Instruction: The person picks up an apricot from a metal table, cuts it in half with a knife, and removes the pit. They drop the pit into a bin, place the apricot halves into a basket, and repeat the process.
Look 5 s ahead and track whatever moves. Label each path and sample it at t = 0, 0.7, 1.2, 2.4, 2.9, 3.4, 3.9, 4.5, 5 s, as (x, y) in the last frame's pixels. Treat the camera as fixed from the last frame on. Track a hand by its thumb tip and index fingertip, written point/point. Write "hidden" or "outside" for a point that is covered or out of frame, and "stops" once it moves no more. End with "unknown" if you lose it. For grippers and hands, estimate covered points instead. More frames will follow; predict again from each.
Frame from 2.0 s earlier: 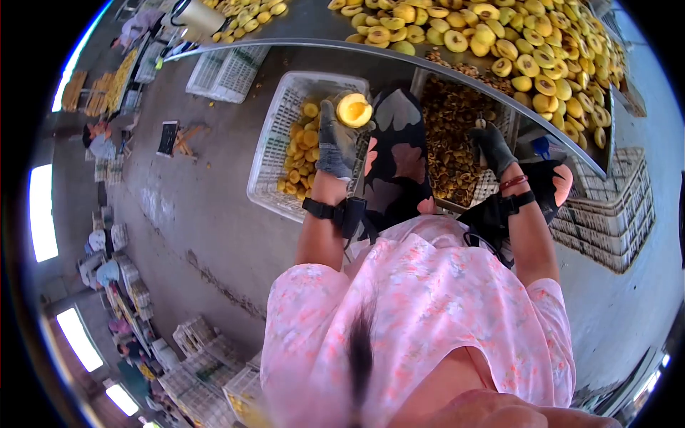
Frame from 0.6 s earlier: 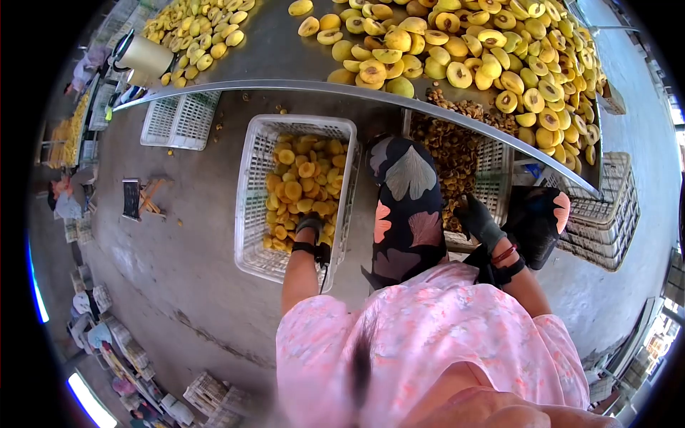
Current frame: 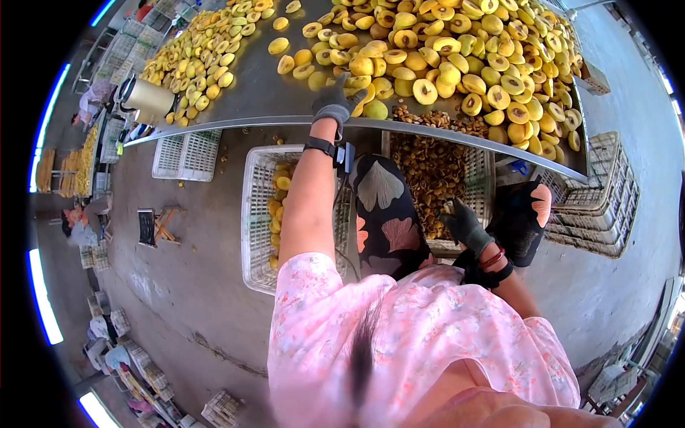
wooden-handled pitting knife: (448, 207) (467, 207) (508, 187) (509, 212) (490, 224) (490, 228) (488, 230) (487, 244) (479, 248)
yellow apricot half: hidden (411, 79) (486, 183) (482, 209) (482, 209) (494, 217) (497, 220) (485, 220) (480, 227)
left hand: (367, 94)/(345, 75) (422, 84)/(401, 70) (487, 199)/(485, 176) (487, 218)/(478, 196) (478, 210)/(474, 188) (499, 232)/(486, 200) (502, 239)/(490, 205) (489, 230)/(480, 200) (485, 233)/(482, 209)
right hand: (442, 217)/(447, 207) (462, 212)/(463, 204) (497, 191)/(493, 182) (494, 216)/(506, 202) (480, 233)/(491, 222) (479, 236)/(483, 227) (475, 237)/(484, 223) (477, 261)/(475, 256) (471, 280)/(472, 268)

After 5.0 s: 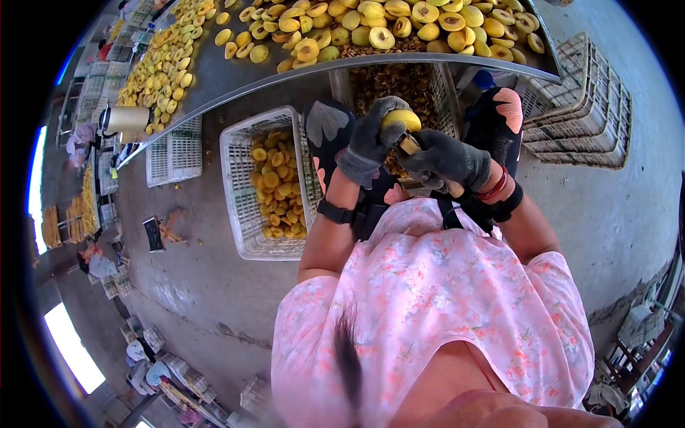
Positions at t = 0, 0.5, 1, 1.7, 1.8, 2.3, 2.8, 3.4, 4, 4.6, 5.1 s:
wooden-handled pitting knife: (410, 146) (401, 148) (402, 133) (424, 129) (423, 127) (422, 102) (417, 120) (411, 124) (406, 128) (409, 129) (412, 135)
yellow apricot half: (382, 39) (382, 39) (382, 39) (389, 36) (392, 35) (396, 81) (399, 104) (394, 107) (394, 107) (399, 107) (402, 113)
left hand: (406, 125)/(400, 103) (388, 117)/(394, 105) (246, 168)/(232, 178) (391, 40)/(370, 30) (395, 43)/(375, 30) (393, 76)/(389, 65) (375, 99)/(396, 84) (373, 108)/(391, 85) (380, 105)/(393, 91) (394, 106)/(402, 95) (397, 104)/(402, 95)
right hand: (409, 183)/(410, 171) (395, 169)/(397, 167) (396, 147)/(403, 143) (419, 141)/(423, 138) (419, 139)/(423, 134) (416, 112)/(428, 101) (405, 130)/(415, 122) (399, 137)/(403, 125) (394, 139)/(403, 130) (395, 142)/(403, 132) (402, 153)/(396, 148)

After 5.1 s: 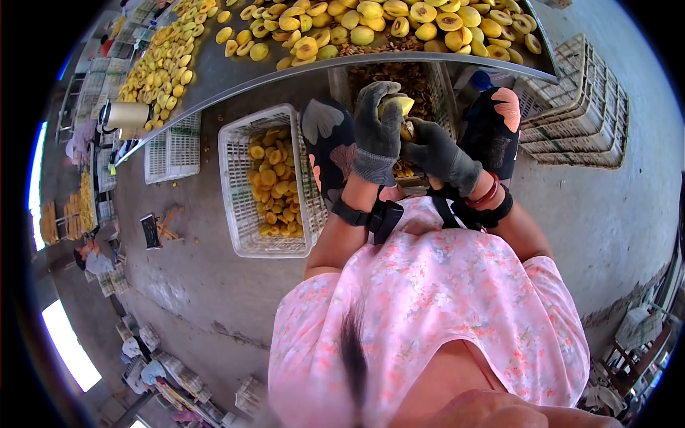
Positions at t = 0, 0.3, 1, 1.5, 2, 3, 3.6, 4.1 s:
wooden-handled pitting knife: (407, 129) (406, 130) (400, 137) (402, 143) (404, 144) (396, 99) (403, 135) (401, 133)
yellow apricot half: (397, 106) (401, 111) (398, 116) (400, 123) (404, 122) (283, 143) hidden hidden
left hand: (392, 98)/(398, 89) (376, 93)/(402, 97) (375, 106)/(400, 103) (387, 107)/(405, 112) (389, 99)/(409, 110) (270, 153)/(276, 136) (299, 204)/(295, 203) (308, 204)/(304, 203)
right hand: (397, 147)/(392, 142) (400, 143)/(398, 141) (394, 156)/(390, 147) (395, 163)/(396, 160) (399, 164)/(395, 157) (385, 113)/(384, 105) (400, 143)/(400, 135) (400, 142)/(392, 132)

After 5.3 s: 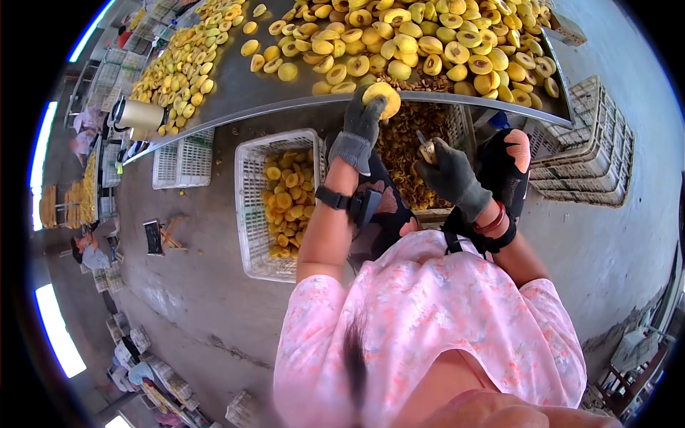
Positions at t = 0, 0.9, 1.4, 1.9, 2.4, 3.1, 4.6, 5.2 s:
wooden-handled pitting knife: (427, 151) (442, 165) (438, 181) (425, 181) (427, 175) (434, 157) (449, 173) (445, 183)
yellow apricot half: (381, 101) (435, 148) (438, 157) (311, 155) hidden hidden hidden hidden
yellow apricot half: (358, 65) (358, 65) (358, 65) (358, 65) (358, 65) (386, 71) (448, 153) (447, 162)
left hand: (380, 96)/(381, 89) (420, 152)/(433, 125) (425, 151)/(438, 141) (303, 143)/(300, 144) (346, 70)/(333, 64) (392, 71)/(374, 56) (434, 134)/(447, 138) (439, 147)/(447, 150)
right hand: (419, 161)/(430, 153) (434, 177)/(440, 163) (432, 203)/(427, 200) (426, 201)/(427, 191) (424, 191)/(431, 179) (432, 167)/(439, 157) (441, 190)/(438, 177) (441, 203)/(436, 197)

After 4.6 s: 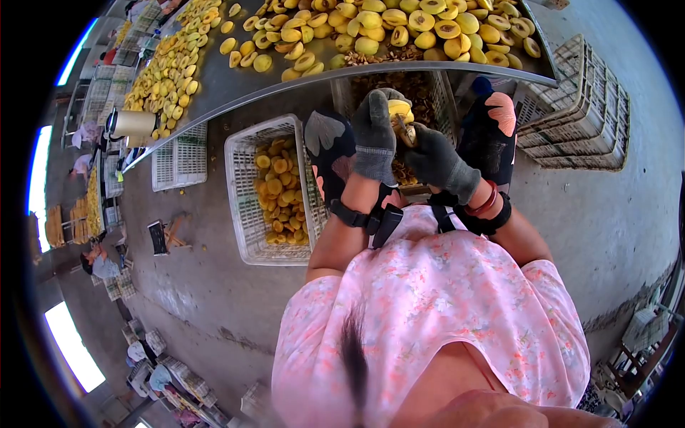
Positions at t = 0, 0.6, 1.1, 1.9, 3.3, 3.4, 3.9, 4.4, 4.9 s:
wooden-handled pitting knife: (408, 134) (402, 143) (401, 149) (413, 133) (399, 109) (410, 102) (404, 124) stops
yellow apricot half: (305, 62) (305, 62) (305, 62) (305, 62) (365, 84) (380, 93) (383, 102) (388, 105) (390, 105)
left hand: (378, 93)/(398, 97) (381, 104)/(399, 110) (386, 111)/(401, 112) (269, 187)/(269, 196) (365, 77)/(356, 68) (379, 91)/(372, 76) (380, 99)/(378, 85) (388, 112)/(383, 90) (388, 114)/(384, 91)
right hand: (400, 151)/(398, 139) (400, 164)/(395, 159) (392, 170)/(387, 157) (405, 145)/(408, 129) (389, 125)/(388, 121) (391, 116)/(393, 106) (398, 136)/(403, 126) (396, 136)/(403, 127) (394, 141)/(396, 131)

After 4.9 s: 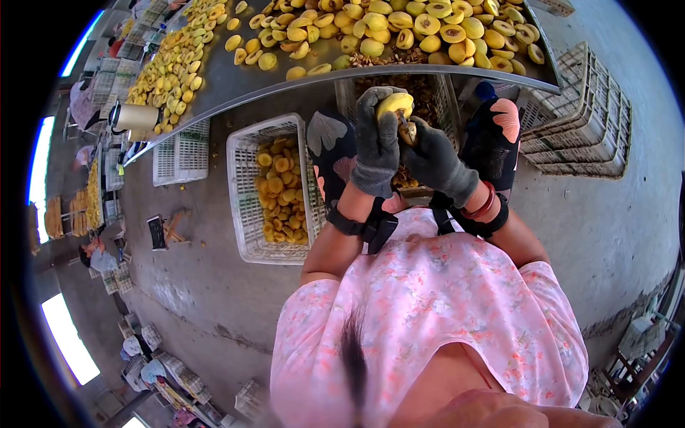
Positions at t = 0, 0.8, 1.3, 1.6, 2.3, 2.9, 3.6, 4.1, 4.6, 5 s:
wooden-handled pitting knife: (407, 132) (399, 142) (394, 141) (395, 140) (388, 117) (400, 127) (399, 148) (403, 139) (402, 136) (398, 133)
yellow apricot half: (395, 107) (342, 112) hidden hidden hidden hidden hidden hidden hidden hidden
yellow apricot half: (319, 70) (319, 70) (319, 70) (321, 64) (360, 99) (381, 109) (391, 123) (341, 116) hidden hidden
left hand: (392, 116)/(389, 93) (324, 106)/(339, 95) (288, 84)/(276, 84) (324, 66)/(307, 70) (361, 100)/(354, 87) (377, 117)/(371, 96) (381, 125)/(387, 108) (319, 113)/(336, 104) (261, 106)/(247, 107) (305, 71)/(291, 69)
right hand: (397, 143)/(399, 133) (392, 162)/(396, 164) (392, 156)/(394, 154) (392, 154)/(397, 151) (382, 129)/(390, 121) (392, 139)/(396, 128) (393, 167)/(397, 168) (390, 156)/(389, 154) (397, 146)/(404, 141) (393, 143)/(402, 134)

